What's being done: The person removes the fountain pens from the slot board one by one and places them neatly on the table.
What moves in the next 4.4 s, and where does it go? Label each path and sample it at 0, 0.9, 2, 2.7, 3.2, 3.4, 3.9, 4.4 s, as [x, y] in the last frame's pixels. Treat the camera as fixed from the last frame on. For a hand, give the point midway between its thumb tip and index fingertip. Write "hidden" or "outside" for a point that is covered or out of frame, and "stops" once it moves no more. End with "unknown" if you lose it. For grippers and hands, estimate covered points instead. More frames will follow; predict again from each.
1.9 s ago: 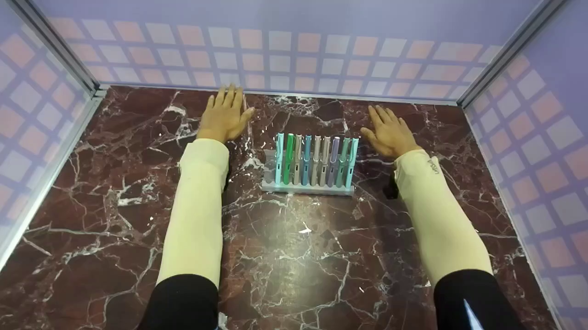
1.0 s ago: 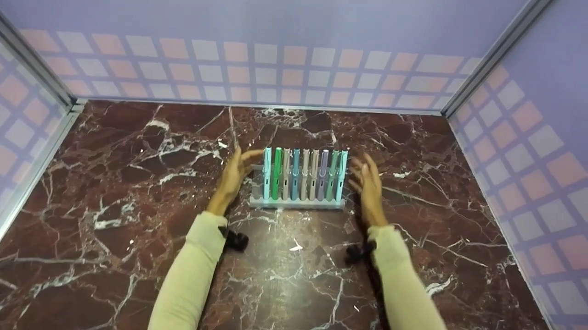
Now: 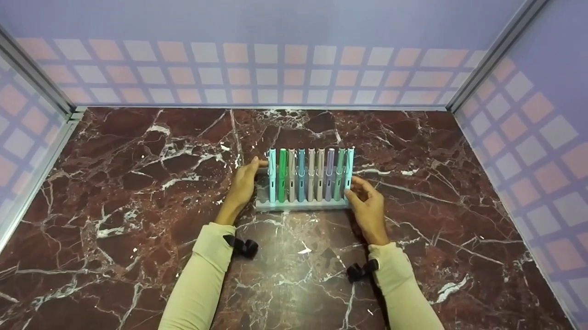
light blue fountain pen: [349, 174] [349, 174] [349, 173] [361, 174] [378, 179] [376, 179] [378, 187] [372, 205]
right hand: [344, 181] [344, 182] [344, 183] [353, 180] [367, 184] [368, 185] [369, 191] [363, 207]

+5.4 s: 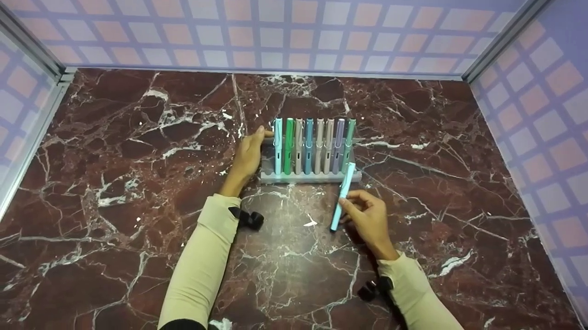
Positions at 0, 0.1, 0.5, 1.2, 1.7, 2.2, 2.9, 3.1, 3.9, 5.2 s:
light blue fountain pen: [343, 197] [339, 198] [315, 200] [275, 208] [276, 212] [277, 218] [271, 219] stops
right hand: [337, 195] [333, 196] [309, 200] [270, 208] [273, 211] [276, 216] [270, 217] stops

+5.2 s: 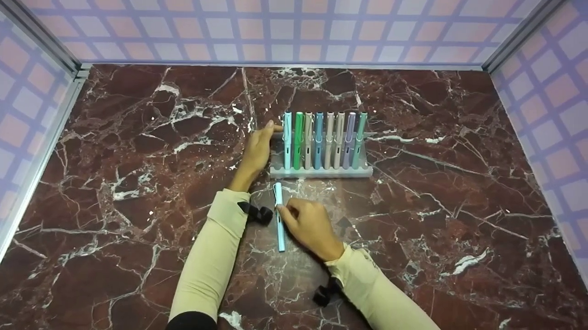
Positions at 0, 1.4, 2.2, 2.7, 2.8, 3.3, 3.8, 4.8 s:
sage green fountain pen: [359, 140] [359, 140] [359, 140] [359, 141] [359, 141] [359, 141] [359, 141] [383, 139]
right hand: [280, 209] [353, 157] [360, 140] [353, 141] [353, 141] [352, 142] [354, 142] [375, 137]

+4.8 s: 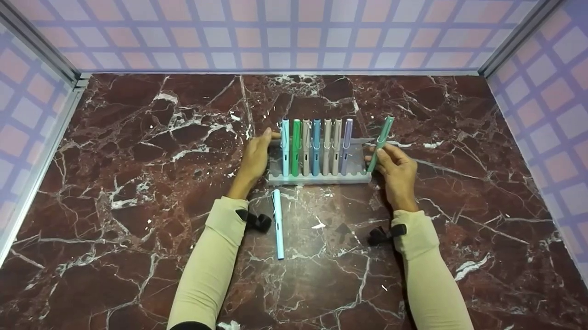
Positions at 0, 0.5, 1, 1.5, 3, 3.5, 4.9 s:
sage green fountain pen: [380, 145] [382, 145] [391, 152] [402, 172] [352, 197] [313, 197] [294, 219]
right hand: [373, 143] [375, 144] [386, 148] [396, 168] [347, 193] [310, 194] [291, 218]

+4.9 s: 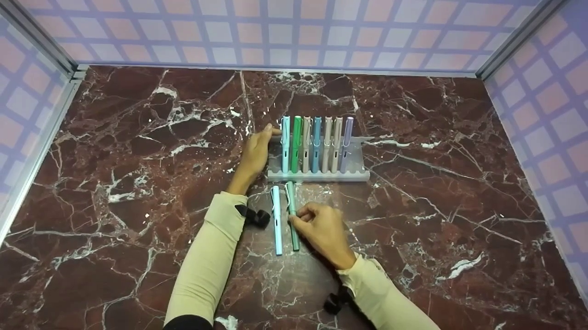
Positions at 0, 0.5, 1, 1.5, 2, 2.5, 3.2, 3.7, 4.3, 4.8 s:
purple fountain pen: [346, 145] [346, 145] [346, 145] [346, 145] [346, 145] [346, 145] [346, 145] [346, 145] [352, 144] [373, 145]
right hand: [289, 215] [287, 216] [288, 212] [300, 193] [324, 172] [349, 157] [345, 150] [340, 154] [346, 152] [365, 148]

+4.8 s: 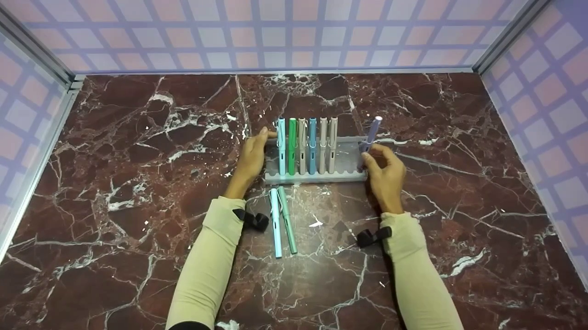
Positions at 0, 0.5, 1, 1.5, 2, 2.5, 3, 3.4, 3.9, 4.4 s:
purple fountain pen: [369, 144] [391, 146] [398, 146] [391, 163] [380, 187] [375, 187] [352, 187] [318, 188] [309, 193] [307, 215]
right hand: [362, 147] [386, 149] [388, 151] [383, 170] [372, 193] [367, 193] [345, 193] [314, 195] [305, 200] [305, 220]

